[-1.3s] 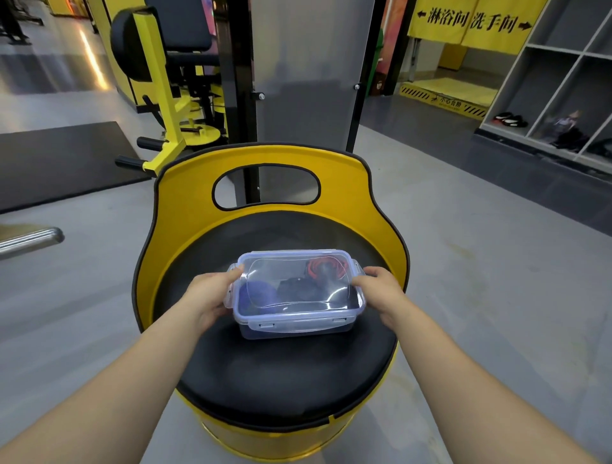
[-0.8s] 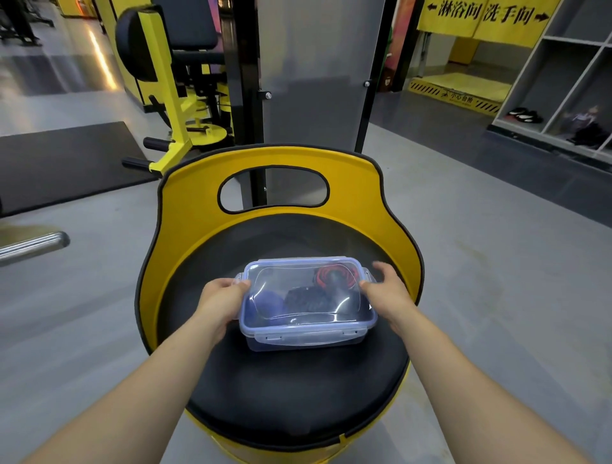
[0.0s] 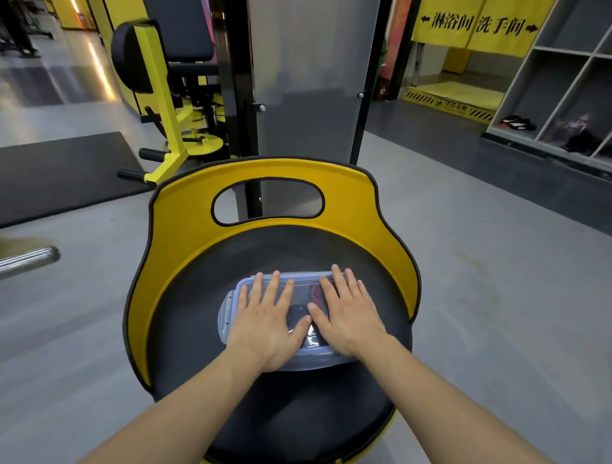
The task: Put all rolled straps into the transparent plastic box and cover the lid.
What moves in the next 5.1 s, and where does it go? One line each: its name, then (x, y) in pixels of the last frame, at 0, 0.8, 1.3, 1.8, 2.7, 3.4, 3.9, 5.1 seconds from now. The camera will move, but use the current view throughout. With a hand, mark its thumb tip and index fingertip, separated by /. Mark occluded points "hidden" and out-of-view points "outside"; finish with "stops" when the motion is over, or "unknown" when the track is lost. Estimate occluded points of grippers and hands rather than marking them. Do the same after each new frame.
left hand: (307, 313)/(291, 276) (304, 299)/(253, 271) (263, 291)/(233, 273) (260, 291)/(250, 279) (237, 326)/(234, 319) (257, 295)/(234, 276) (279, 288)/(267, 280) (263, 272)/(273, 281)
right hand: (312, 299)/(322, 272) (320, 293)/(333, 270) (337, 291)/(353, 268) (347, 288)/(342, 279) (365, 308)/(364, 303) (336, 315)/(371, 305) (338, 295)/(351, 283) (335, 271)/(328, 272)

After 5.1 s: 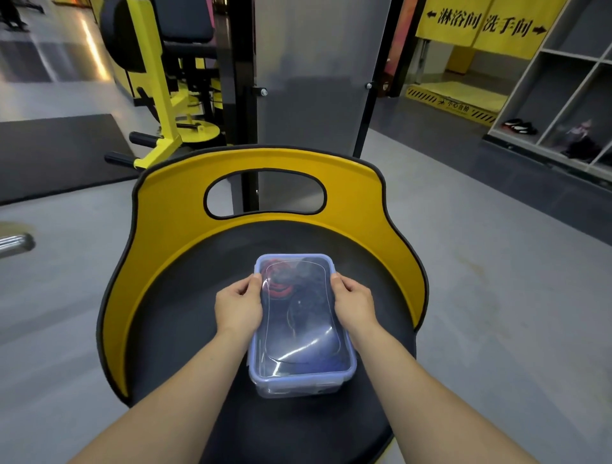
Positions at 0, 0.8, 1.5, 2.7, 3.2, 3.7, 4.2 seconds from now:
transparent plastic box with blue-rimmed lid: (299, 323) (300, 321) (300, 319) (302, 315) (289, 293) stops
left hand: (258, 274)/(269, 285) (251, 304)/(262, 330) (253, 348)/(258, 330) (250, 288)/(231, 275) (230, 281)/(244, 271) (220, 288)/(236, 294) (219, 300)/(233, 300)
right hand: (337, 274)/(329, 275) (341, 292)/(327, 283) (351, 339)/(332, 348) (357, 315)/(363, 300) (355, 273)/(346, 275) (357, 291)/(340, 297) (355, 296)/(340, 297)

